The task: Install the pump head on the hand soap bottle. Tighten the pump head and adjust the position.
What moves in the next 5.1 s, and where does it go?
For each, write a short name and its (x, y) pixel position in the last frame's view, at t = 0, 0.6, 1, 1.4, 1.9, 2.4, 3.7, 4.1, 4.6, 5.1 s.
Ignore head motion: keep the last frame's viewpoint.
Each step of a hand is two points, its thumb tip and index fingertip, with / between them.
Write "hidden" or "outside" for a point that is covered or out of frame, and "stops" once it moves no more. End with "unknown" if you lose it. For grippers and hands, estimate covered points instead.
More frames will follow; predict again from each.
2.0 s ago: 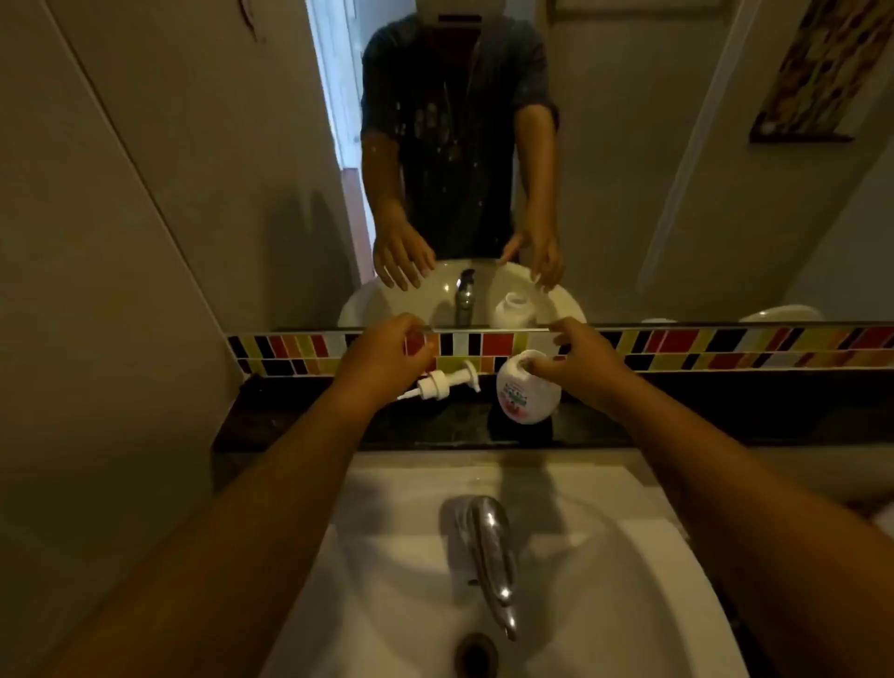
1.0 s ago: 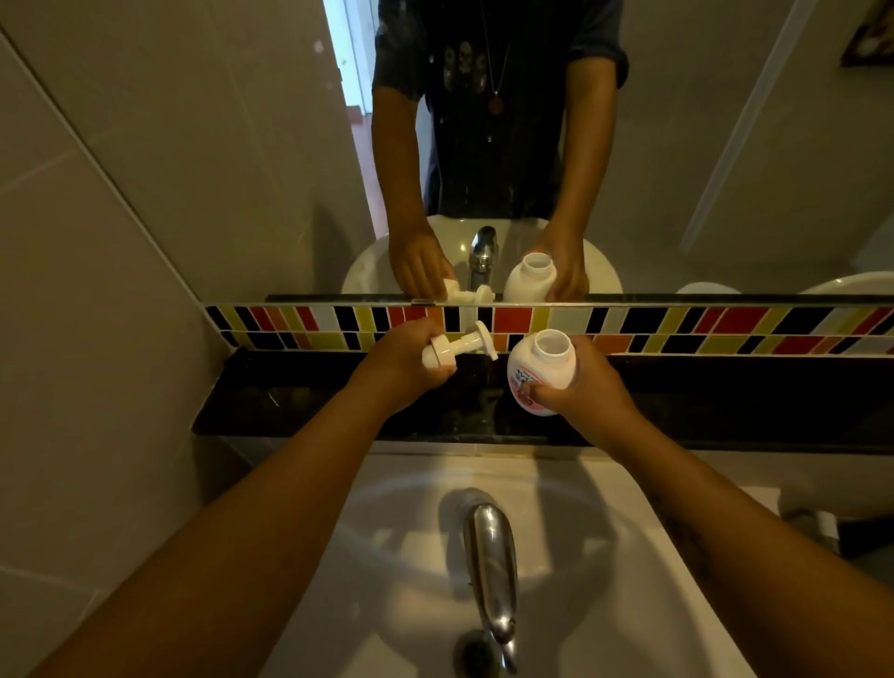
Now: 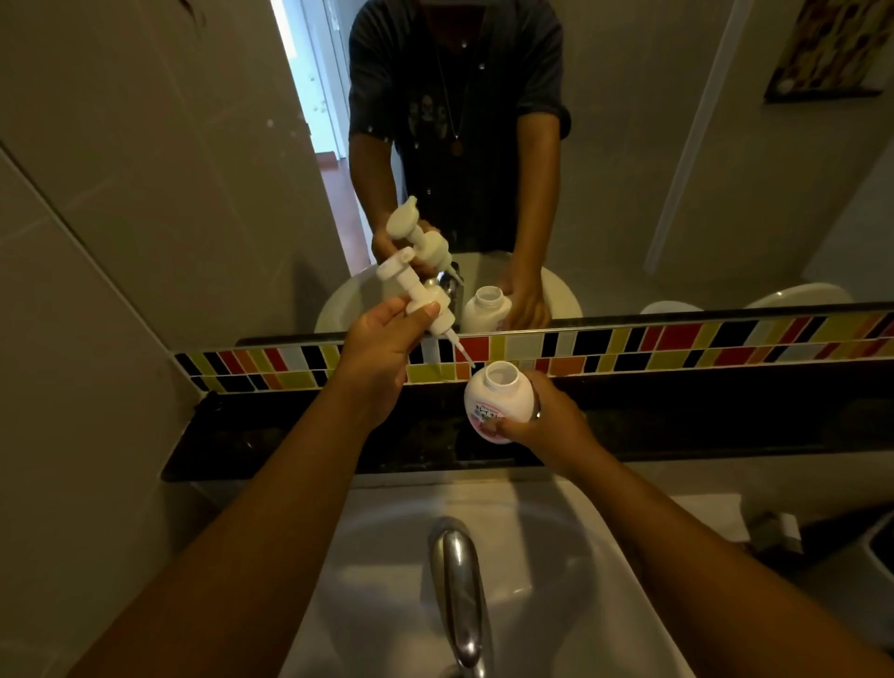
white pump head: (423, 295) (481, 319) (502, 351) stops
left hand: (431, 307)/(432, 298) (490, 338)/(484, 323) (510, 382)/(500, 346) (502, 406)/(485, 356) (494, 421)/(493, 373) (503, 424)/(486, 382) (495, 425)/(484, 385) stops
right hand: (482, 423)/(507, 377) (482, 421)/(506, 376) (482, 420)/(510, 379) (499, 421)/(526, 359) (497, 385)/(500, 341) (491, 382)/(499, 350) (491, 389)/(499, 340) (504, 392)/(499, 346) (495, 395)/(501, 340) (480, 390)/(505, 345)

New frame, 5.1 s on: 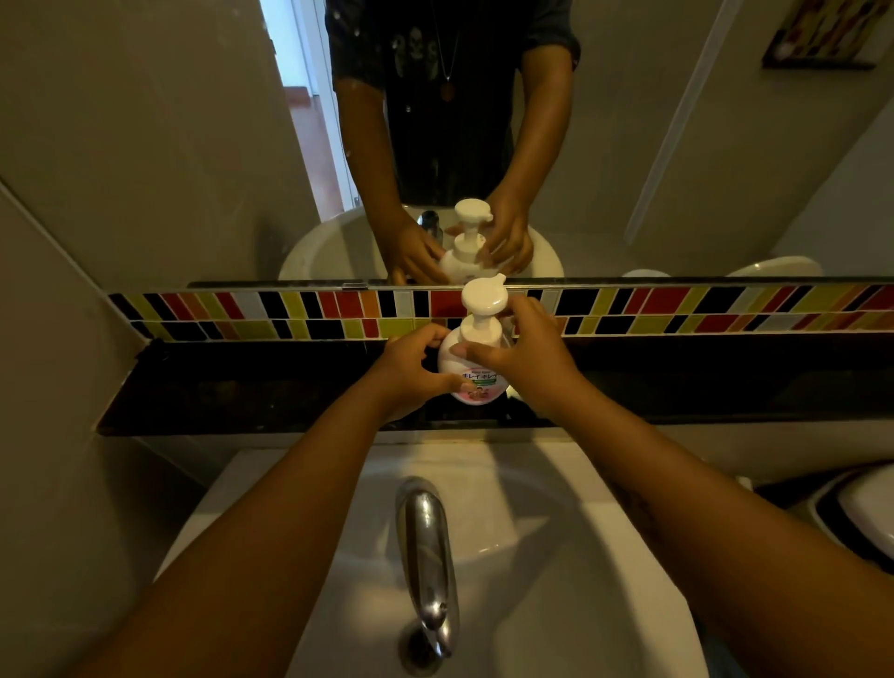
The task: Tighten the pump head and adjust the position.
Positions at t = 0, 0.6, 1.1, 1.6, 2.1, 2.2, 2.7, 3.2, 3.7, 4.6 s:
white hand soap bottle with pink label: (475, 366) (476, 365) (476, 365) (476, 365) (476, 366) (474, 365) (473, 362) (470, 365) (477, 364) (445, 358)
white pump head: (482, 312) (483, 312) (483, 312) (482, 312) (481, 313) (481, 312) (479, 311) (478, 313) (479, 311) (440, 302)
left hand: (469, 381)/(462, 341) (469, 380)/(461, 341) (468, 381)/(459, 339) (468, 381)/(460, 340) (469, 382)/(458, 342) (475, 380)/(462, 343) (468, 384)/(466, 329) (480, 377)/(471, 327) (487, 374)/(473, 329) (450, 374)/(438, 313)
right hand: (456, 346)/(486, 299) (459, 347)/(490, 294) (465, 348)/(488, 295) (467, 345)/(475, 301) (467, 347)/(473, 301) (466, 345)/(475, 306) (469, 343)/(471, 301) (460, 345)/(480, 304) (472, 339)/(499, 251) (422, 297)/(424, 279)

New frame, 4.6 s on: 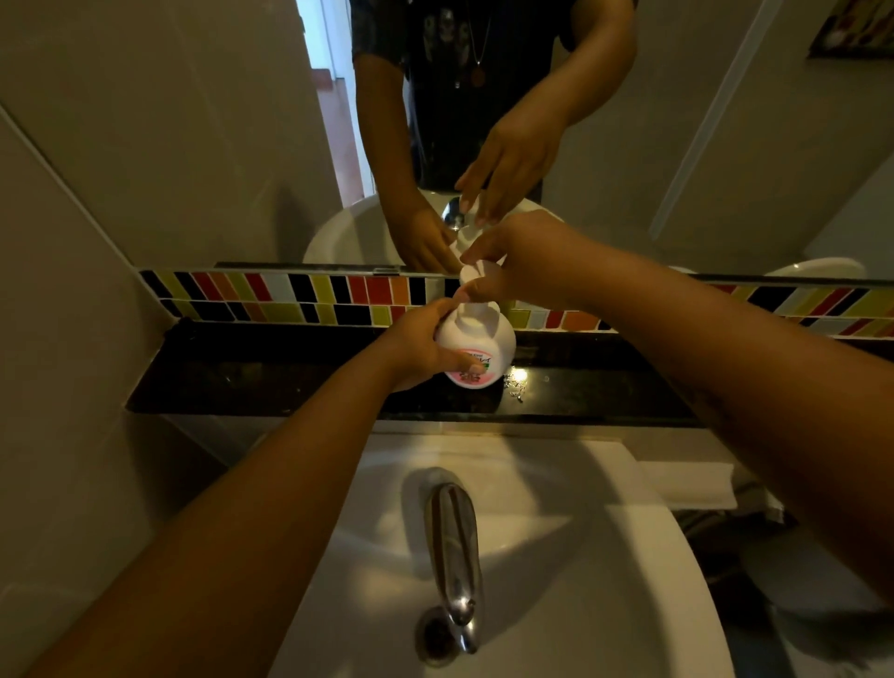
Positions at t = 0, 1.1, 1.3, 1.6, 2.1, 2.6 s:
white hand soap bottle with pink label: (476, 350) (477, 350) (475, 349) (475, 348) (492, 354) (541, 352)
white pump head: (478, 291) (477, 291) (476, 291) (481, 294) (501, 295) (554, 296)
left hand: (482, 366)/(470, 303) (481, 362)/(471, 314) (482, 362)/(471, 316) (475, 365)/(452, 297) (478, 361)/(471, 313) (527, 364)/(515, 322)
right hand: (460, 286)/(461, 267) (473, 314)/(466, 244) (468, 318)/(466, 249) (484, 360)/(503, 286) (509, 360)/(514, 318) (561, 360)/(561, 316)

